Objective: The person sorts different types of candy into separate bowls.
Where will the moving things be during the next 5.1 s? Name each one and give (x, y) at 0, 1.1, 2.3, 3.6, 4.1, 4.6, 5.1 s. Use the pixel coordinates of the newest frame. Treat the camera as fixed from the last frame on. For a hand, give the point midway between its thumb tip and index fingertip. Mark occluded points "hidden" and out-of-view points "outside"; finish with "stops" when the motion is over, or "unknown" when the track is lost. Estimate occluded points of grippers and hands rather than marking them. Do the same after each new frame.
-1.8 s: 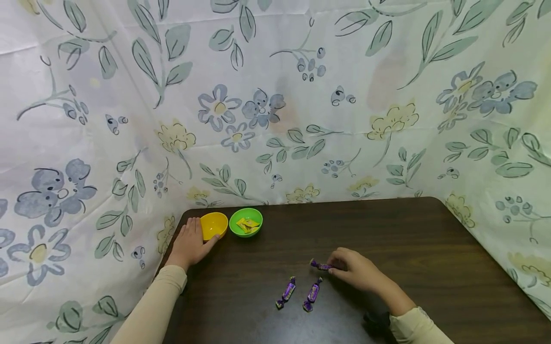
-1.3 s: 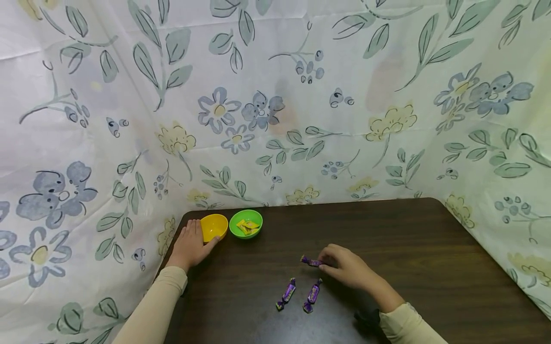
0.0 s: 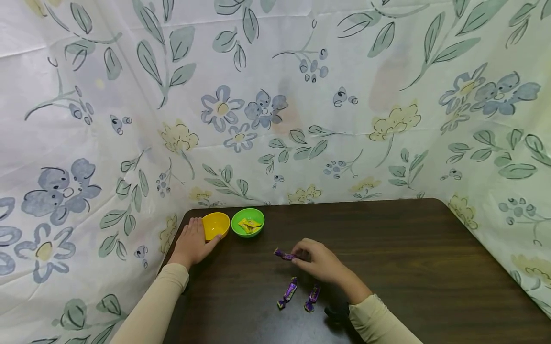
purple wrapped candy: (288, 257) (263, 243) (236, 228) (217, 229) stops
right hand: (292, 261) (266, 248) (238, 232) (229, 226) (248, 260) (305, 277) (317, 290)

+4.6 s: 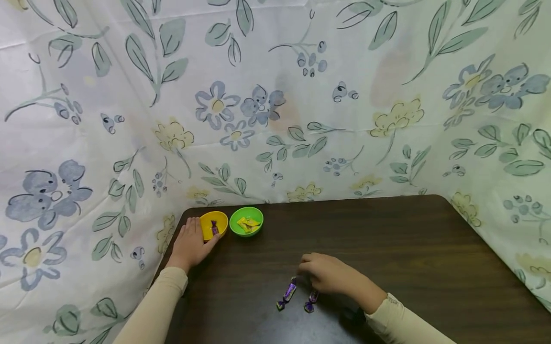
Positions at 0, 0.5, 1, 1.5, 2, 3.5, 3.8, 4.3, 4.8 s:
purple wrapped candy: (313, 298) (313, 297) (312, 297) (307, 296) (303, 289) (272, 274) (268, 270) (262, 256) (256, 245)
right hand: (304, 277) (317, 292) (316, 297) (313, 297) (307, 291) (275, 277) (272, 273) (265, 261) (259, 251)

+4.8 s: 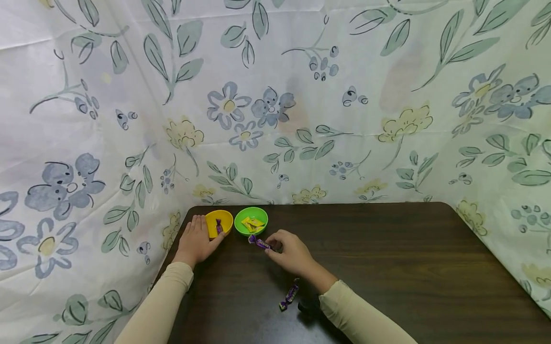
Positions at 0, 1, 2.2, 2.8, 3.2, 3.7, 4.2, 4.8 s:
purple wrapped candy: (262, 245) (243, 230) (239, 224) (235, 225) (230, 225) stops
right hand: (264, 250) (245, 234) (242, 227) (237, 226) stops

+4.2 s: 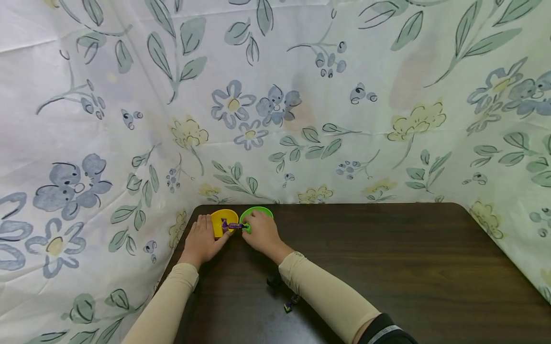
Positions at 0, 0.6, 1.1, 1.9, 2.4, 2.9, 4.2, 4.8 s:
purple wrapped candy: (291, 303) (291, 303) (291, 303) (291, 303) (291, 303) (297, 297) (288, 297) (286, 293)
right hand: (242, 228) (238, 226) (239, 224) (276, 267) (298, 284) (297, 293) (293, 299) (291, 295)

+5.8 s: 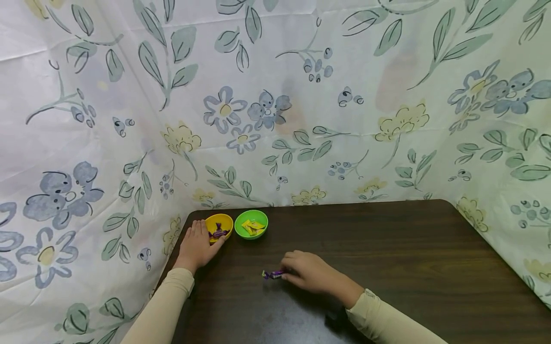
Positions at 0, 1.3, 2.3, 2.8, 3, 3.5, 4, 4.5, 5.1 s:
purple wrapped candy: (275, 274) (264, 256) (259, 253) (257, 253) (257, 253) (254, 244) (250, 235) (243, 230) (231, 229)
right hand: (281, 278) (266, 261) (261, 257) (260, 257) (259, 257) (256, 249) (249, 239) (243, 232) (233, 229)

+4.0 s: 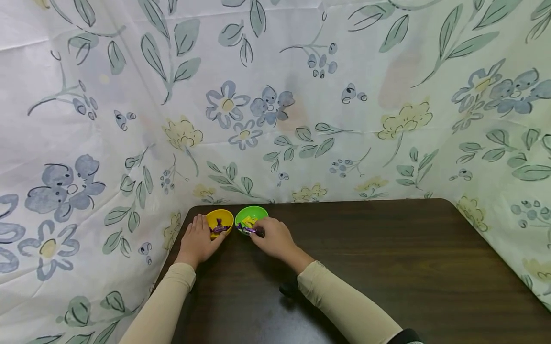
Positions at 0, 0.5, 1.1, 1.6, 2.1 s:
purple wrapped candy: (251, 231) (244, 226) (232, 225) (229, 223) (223, 229)
right hand: (250, 235) (244, 229) (234, 226) (232, 224) (226, 224)

